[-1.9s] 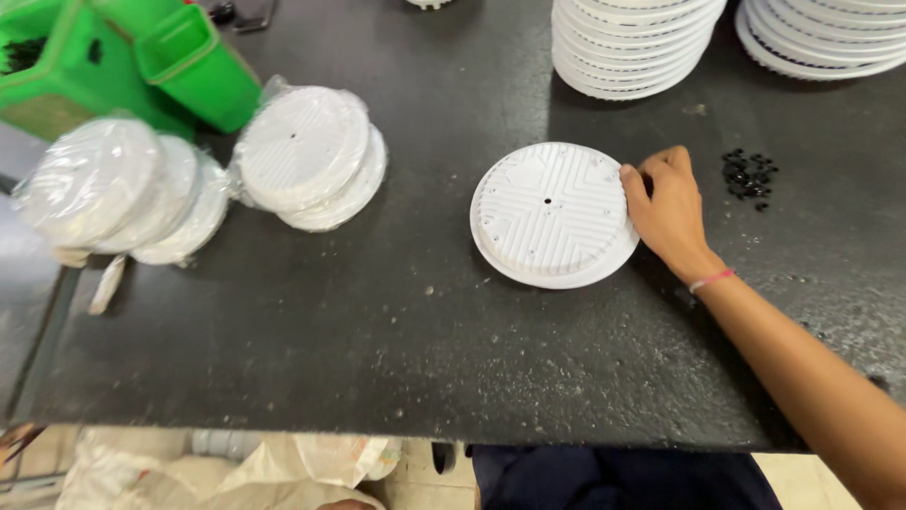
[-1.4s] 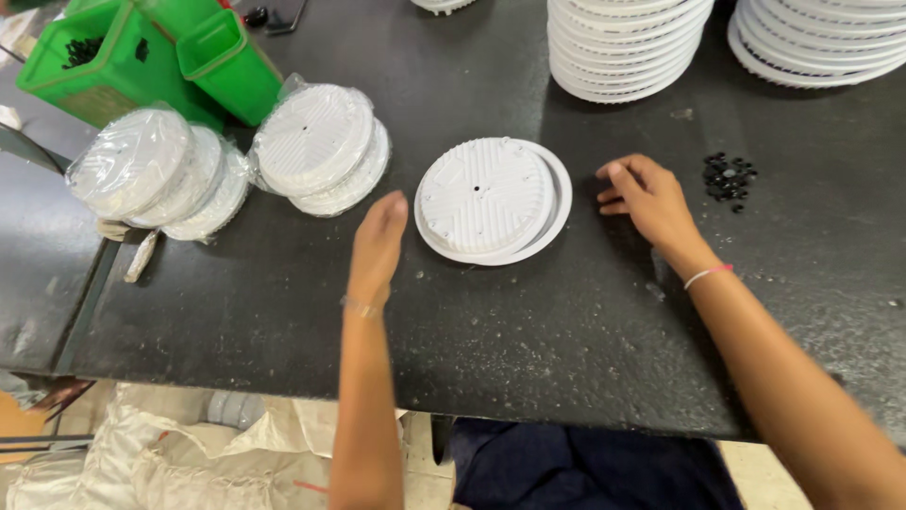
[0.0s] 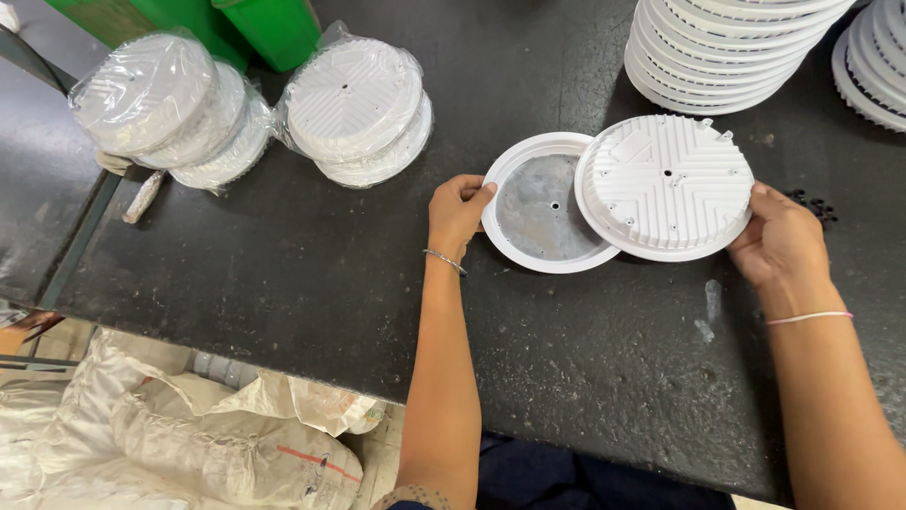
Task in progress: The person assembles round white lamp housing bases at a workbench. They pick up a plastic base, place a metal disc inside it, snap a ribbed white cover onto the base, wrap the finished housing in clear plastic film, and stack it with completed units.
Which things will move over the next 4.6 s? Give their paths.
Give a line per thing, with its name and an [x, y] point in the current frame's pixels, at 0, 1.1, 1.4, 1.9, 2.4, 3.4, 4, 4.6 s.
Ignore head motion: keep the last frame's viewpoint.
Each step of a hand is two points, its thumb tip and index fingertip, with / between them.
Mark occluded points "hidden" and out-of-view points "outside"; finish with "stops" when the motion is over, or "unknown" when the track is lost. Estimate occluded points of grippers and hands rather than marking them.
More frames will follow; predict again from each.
white ribbed lamp housing: [665, 186] [653, 159] [661, 209] [634, 211] stops
white ribbed lamp housing: [552, 203] [502, 112] stops
left hand: [489, 184]/[486, 181] [504, 147]/[568, 122] [508, 155]/[569, 123] [501, 158]/[573, 151] [498, 158]/[573, 147] [497, 153]/[578, 136] [515, 152]/[579, 130] [541, 161]/[577, 125]
right hand: [762, 184]/[738, 174] [793, 163]/[717, 148] [833, 165]/[731, 141] [802, 165]/[687, 157] [798, 173]/[692, 155] [797, 166]/[687, 149] [749, 165]/[685, 163] [728, 174]/[679, 171]

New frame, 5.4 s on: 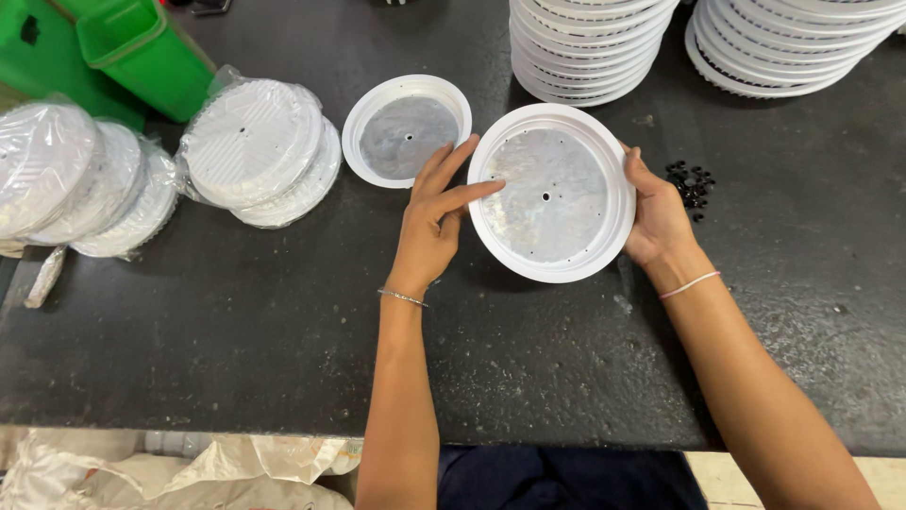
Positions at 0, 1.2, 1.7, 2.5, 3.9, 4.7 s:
white ribbed lamp housing: [551, 193] [535, 215] [539, 237] [550, 236] stops
small black plug: hidden hidden [698, 167] [573, 211] [565, 222] [562, 221]
left hand: [461, 212]/[501, 186] [464, 211]/[468, 188] [466, 191]/[467, 208] [505, 209]/[484, 207] [515, 199]/[489, 195] [514, 197]/[489, 195]
right hand: [634, 148]/[601, 140] [703, 136]/[690, 140] [704, 171]/[707, 156] [580, 204]/[576, 199] [569, 216]/[569, 205] [569, 226]/[563, 208]

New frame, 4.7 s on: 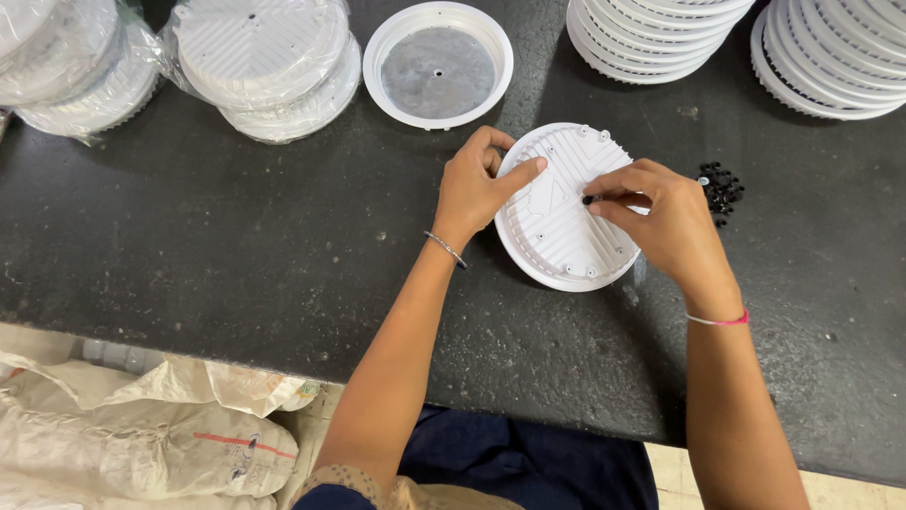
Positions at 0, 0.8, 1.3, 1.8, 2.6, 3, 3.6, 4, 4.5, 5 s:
white ribbed lamp housing: [569, 207] [572, 206] [577, 202] [577, 205] [547, 191] [554, 232] [572, 239] [573, 248] [580, 254] [589, 230]
tall stack of white housings: [651, 37] [651, 37] [651, 37] [651, 37] [651, 37] [651, 37] outside outside outside outside
small black plug: [587, 200] [588, 201] [595, 206] [578, 204] [551, 200] [562, 222] [578, 228] [577, 235] [584, 240] [593, 222]
left hand: [540, 165]/[513, 157] [542, 166]/[515, 155] [553, 168]/[528, 147] [556, 169]/[528, 147] [512, 144]/[507, 121] [504, 147]/[486, 170] [530, 160]/[516, 168] [529, 164]/[517, 174] [532, 169]/[521, 180] [540, 153]/[535, 153]
right hand: [593, 207]/[592, 186] [610, 193]/[623, 154] [600, 212]/[648, 125] [595, 215]/[647, 125] [639, 183]/[614, 175] [649, 139]/[655, 121] [619, 69]/[723, 25] [574, 0]/outside outside [626, 119]/[608, 143]

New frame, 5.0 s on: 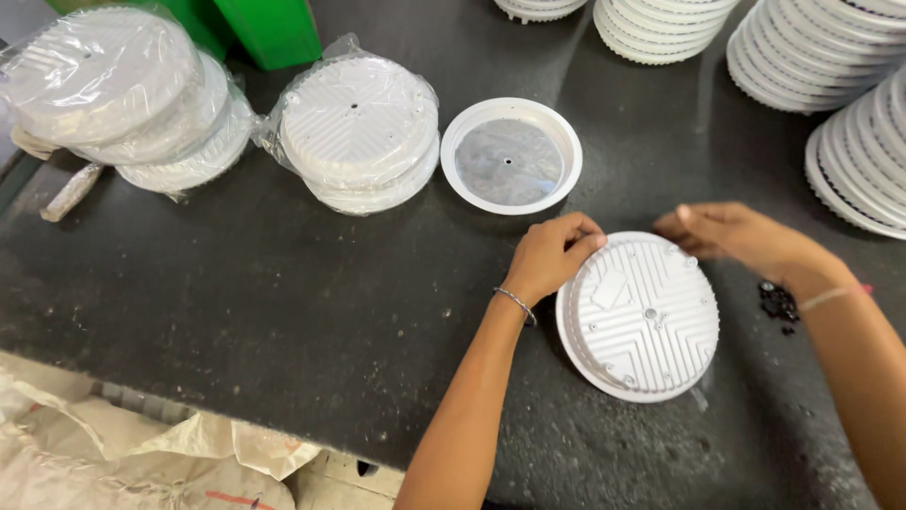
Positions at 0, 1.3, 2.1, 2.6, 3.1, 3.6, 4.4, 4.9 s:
white ribbed lamp housing: [638, 316] [704, 140] stops
white ribbed lamp housing: [511, 156] [520, 174] [620, 242] [628, 219] [618, 202] [611, 197] [594, 240] [589, 268]
left hand: [599, 241]/[592, 239] [478, 199]/[448, 175] [533, 218]/[541, 210] [540, 232]/[548, 190] [525, 199]/[526, 173] [466, 183]/[512, 163] [532, 214]/[537, 189] [540, 243]/[533, 223]
right hand: [679, 213]/[656, 230] [657, 258]/[665, 237] [702, 260]/[690, 244] [697, 264]/[701, 231] [690, 256]/[703, 221] [681, 258]/[700, 231] [661, 259]/[705, 237] [715, 262]/[753, 226]

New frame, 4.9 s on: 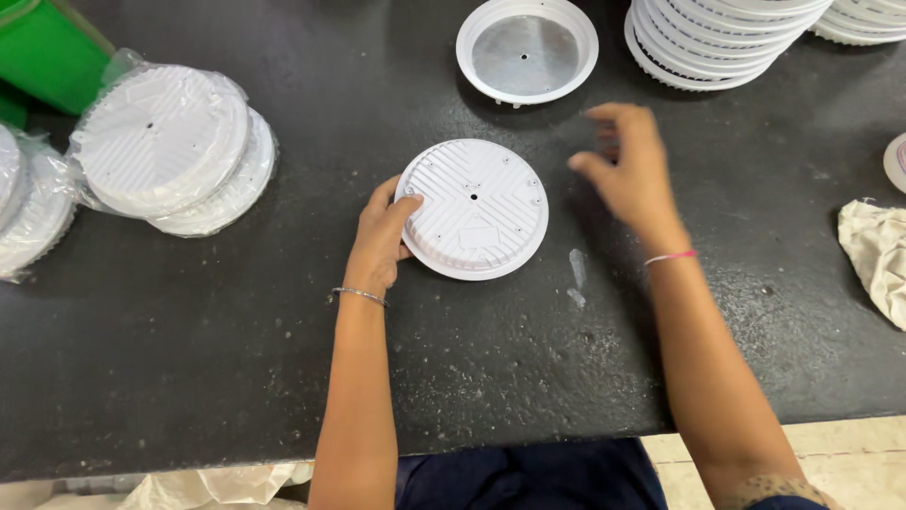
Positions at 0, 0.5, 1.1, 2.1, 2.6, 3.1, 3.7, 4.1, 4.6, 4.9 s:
white ribbed lamp housing: [471, 208] [472, 215] [472, 219] [478, 219] [490, 214] [496, 212] [501, 210] [503, 210] [501, 213] [496, 204]
small black plug: hidden hidden hidden [599, 187] [488, 203] [493, 202] stops
left hand: [415, 200]/[411, 183] [411, 179]/[401, 182] [393, 175]/[408, 190] [397, 176]/[415, 189] [422, 184]/[426, 189] [429, 181]/[430, 184] [431, 178]/[433, 181] [432, 178]/[434, 181] [432, 179]/[432, 188] [445, 184]/[430, 170]
right hand: [580, 163]/[598, 118] [639, 203]/[657, 151] [638, 164]/[634, 144] [609, 197]/[608, 181] [496, 212]/[488, 193] [498, 210]/[487, 193] [500, 188]/[494, 139] [505, 204]/[479, 127] [504, 207]/[471, 140] [505, 167]/[505, 96]

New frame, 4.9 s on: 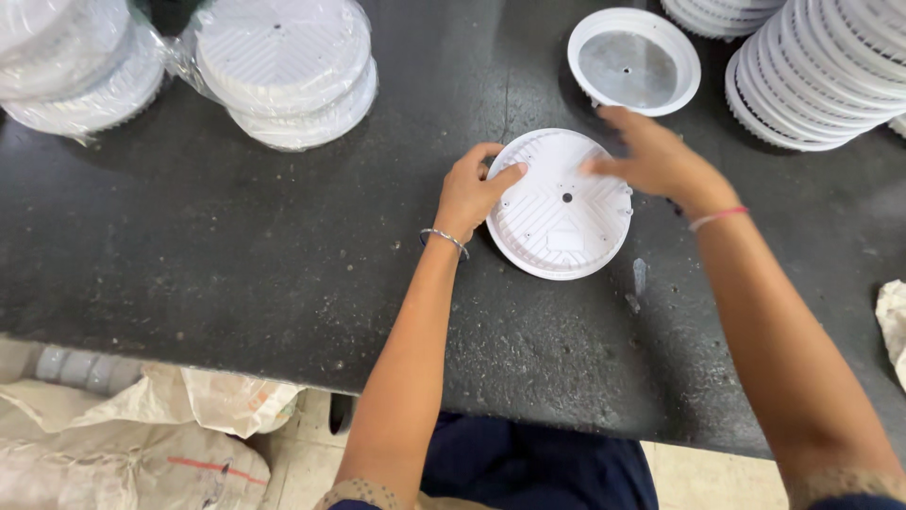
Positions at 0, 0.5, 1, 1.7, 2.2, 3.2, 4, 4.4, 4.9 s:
white ribbed lamp housing: [558, 203] [583, 124] [649, 45] [641, 50] [651, 49] stops
small black plug: [566, 197] [567, 155] hidden hidden hidden hidden hidden hidden hidden
plastic-wrapped pair of white housings: [282, 51] [282, 51] [282, 51] [284, 42] [296, 55] [641, 105] [571, 194] [568, 202] [548, 194]
left hand: [524, 170]/[507, 153] [487, 128]/[462, 76] [329, 115]/[319, 107] [291, 103]/[280, 119] [303, 111]/[302, 126] [558, 185]/[523, 98] [582, 185]/[578, 149] [581, 174]/[575, 166] [495, 148]/[500, 139]
right hand: [582, 169]/[600, 103] [665, 139]/[651, 116] [637, 98]/[634, 86] [613, 122]/[621, 85] [581, 184]/[584, 161] [722, 132]/[673, 97] [592, 192]/[586, 148] [589, 181]/[588, 171] [586, 173]/[589, 161]

